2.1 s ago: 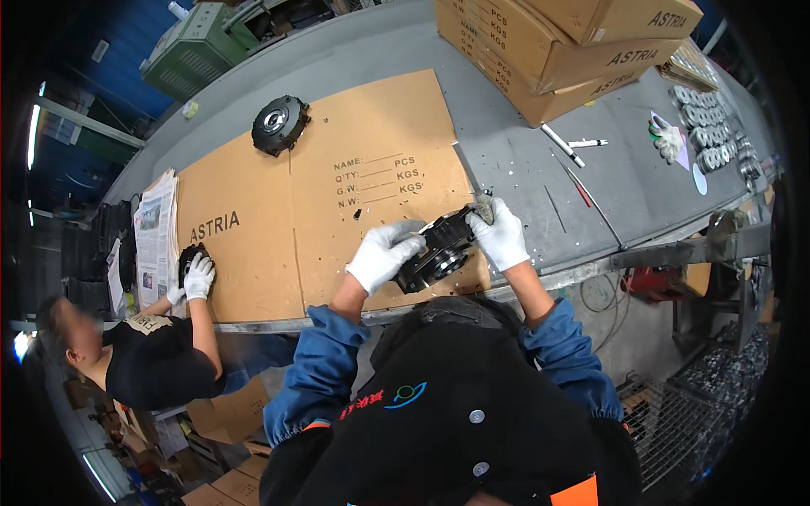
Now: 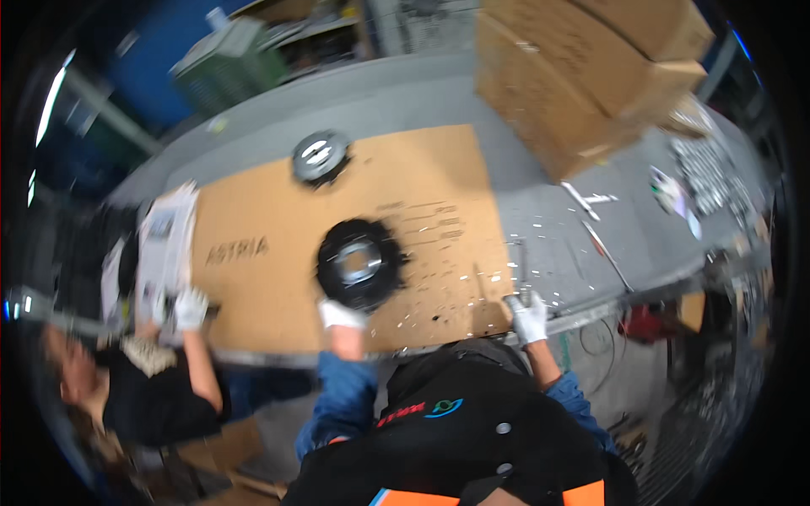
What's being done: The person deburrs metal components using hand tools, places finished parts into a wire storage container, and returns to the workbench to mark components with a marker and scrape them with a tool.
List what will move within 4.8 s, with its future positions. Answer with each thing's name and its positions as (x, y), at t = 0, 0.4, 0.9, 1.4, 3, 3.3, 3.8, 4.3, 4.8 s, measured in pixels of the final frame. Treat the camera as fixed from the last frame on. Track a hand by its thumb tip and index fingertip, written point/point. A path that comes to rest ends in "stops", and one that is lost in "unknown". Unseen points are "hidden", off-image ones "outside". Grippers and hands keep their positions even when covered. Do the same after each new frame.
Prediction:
black round metal housing: (359, 263) (260, 262) (246, 266) stops
metal scraper with olive handle: (520, 281) (516, 290) (518, 258) (562, 249) (566, 265) (566, 265) hidden hidden hidden
left hand: (362, 265)/(367, 249) (285, 281)/(284, 281) (289, 270)/(285, 267) (419, 284)/(411, 276) (501, 458)/(509, 445) outside outside outside (542, 499)/(534, 496)
right hand: (509, 294)/(516, 293) (498, 309)/(510, 308) (505, 274)/(510, 273) (555, 261)/(558, 261) (385, 502)/(382, 495) outside/(364, 505) outside outside outside

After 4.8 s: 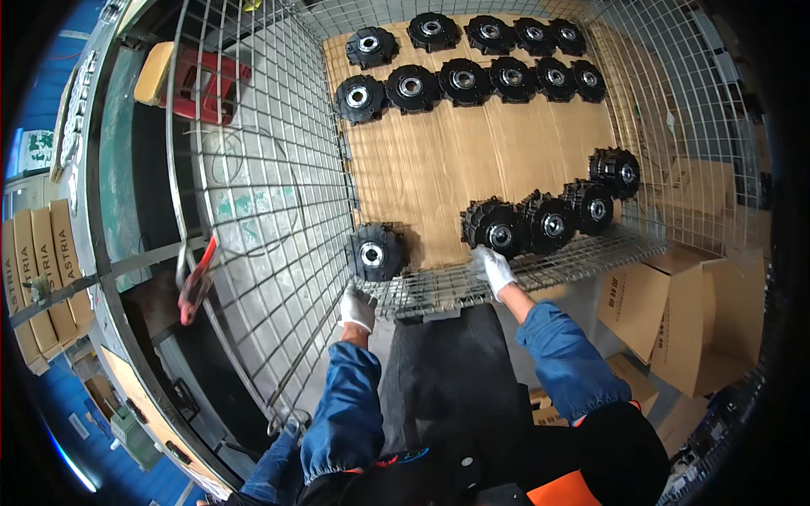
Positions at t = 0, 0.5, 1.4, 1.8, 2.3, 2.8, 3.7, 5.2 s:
black round metal housing: (375, 253) (364, 269) (376, 268) (387, 266) (391, 266) (408, 257) (441, 325) (179, 422)
stack of black metal housings: (387, 245) (374, 252) (378, 249) (385, 245) (390, 243) (410, 229) hidden (204, 434)
left hand: (348, 281)/(357, 281) (343, 291)/(350, 284) (352, 285)/(360, 282) (358, 280)/(369, 275) (351, 260)/(360, 256) (361, 244)/(368, 246) (355, 273)/(374, 267) (188, 444)/(185, 435)
right hand: (481, 246)/(471, 251) (402, 213)/(396, 225) (373, 229)/(380, 237) (397, 228)/(396, 236) (401, 229)/(399, 236) (434, 226)/(426, 227) (462, 290)/(449, 285) (150, 401)/(156, 408)

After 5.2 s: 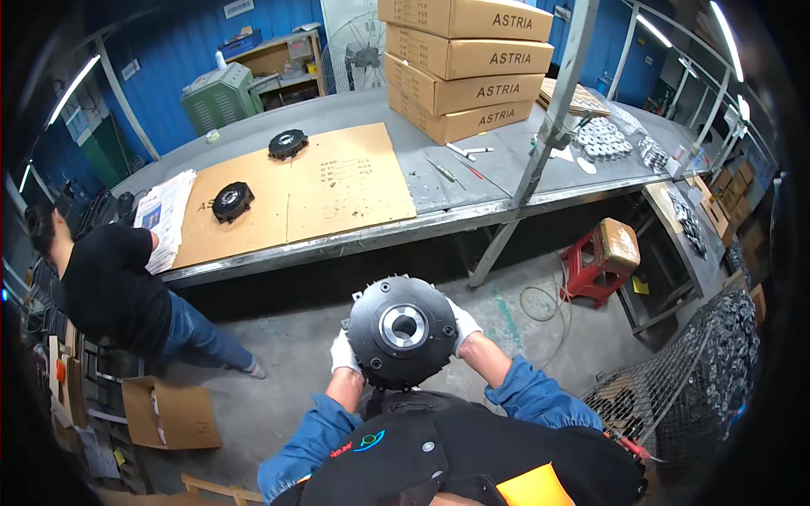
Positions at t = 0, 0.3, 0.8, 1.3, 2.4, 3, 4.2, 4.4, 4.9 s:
black round metal housing: (402, 329) (406, 265) (406, 196) (386, 189) (398, 158) (398, 167) (401, 178) (389, 183) (336, 216)
stack of black metal housings: (400, 374) (396, 304) (392, 224) (388, 214) (392, 170) stops
left hand: (348, 321)/(364, 321) (354, 253)/(365, 259) (367, 190)/(376, 193) (349, 194)/(351, 205) (357, 140)/(370, 147) (358, 150)/(372, 159) (359, 169)/(375, 169) (347, 179)/(365, 178) (298, 219)/(316, 216)
right hand: (440, 294)/(425, 298) (438, 235)/(423, 238) (430, 179)/(416, 181) (407, 171)/(398, 178) (421, 146)/(426, 136) (427, 129)/(425, 130) (426, 157)/(426, 167) (424, 158)/(416, 168) (385, 205)/(384, 215)

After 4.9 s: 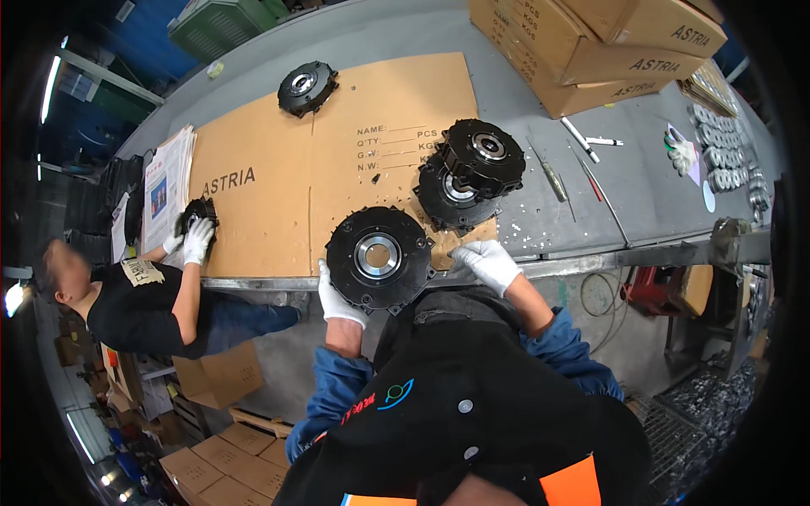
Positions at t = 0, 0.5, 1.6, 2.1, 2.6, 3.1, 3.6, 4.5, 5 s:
black round metal housing: (377, 257) (375, 240) (386, 237) stops
white marker pen: (580, 139) (580, 139) (601, 122) (465, 246) (443, 252) (429, 261) (428, 271) (460, 264) (460, 265)
left hand: (321, 259)/(349, 243) (328, 235)/(351, 224) (348, 239)/(336, 228) (441, 270)/(431, 259) (403, 291)/(401, 291) (390, 289)/(382, 277) (395, 293)/(389, 289) (402, 212)/(404, 210) (404, 218)/(401, 218)
right hand: (456, 250)/(451, 260) (500, 248)/(497, 252) (594, 132)/(593, 136) (466, 245)/(463, 245) (449, 240)/(441, 251) (447, 243)/(437, 257) (442, 255)/(430, 267) (466, 254)/(457, 259) (468, 255)/(458, 263)

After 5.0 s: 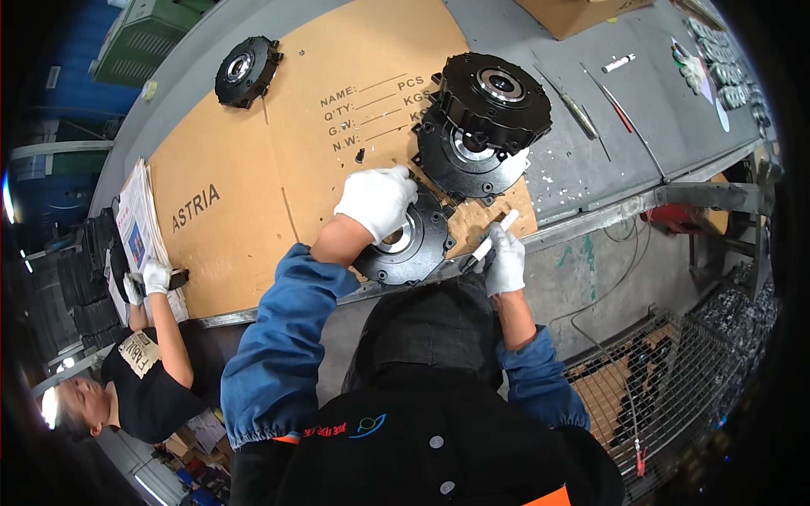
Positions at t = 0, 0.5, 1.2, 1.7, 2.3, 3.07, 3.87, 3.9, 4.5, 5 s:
left hand: (408, 199)/(404, 199) (398, 195)/(398, 196) (428, 240)/(437, 251) (432, 274)/(401, 238) (395, 287)/(389, 251) stops
right hand: (495, 225)/(484, 237) (492, 229)/(484, 238) (444, 243)/(439, 234) (448, 199)/(446, 198) (440, 220)/(441, 217) (437, 214)/(437, 213) (436, 208)/(443, 210) (436, 207)/(443, 210) (443, 212)/(448, 216) (437, 209)/(441, 211)

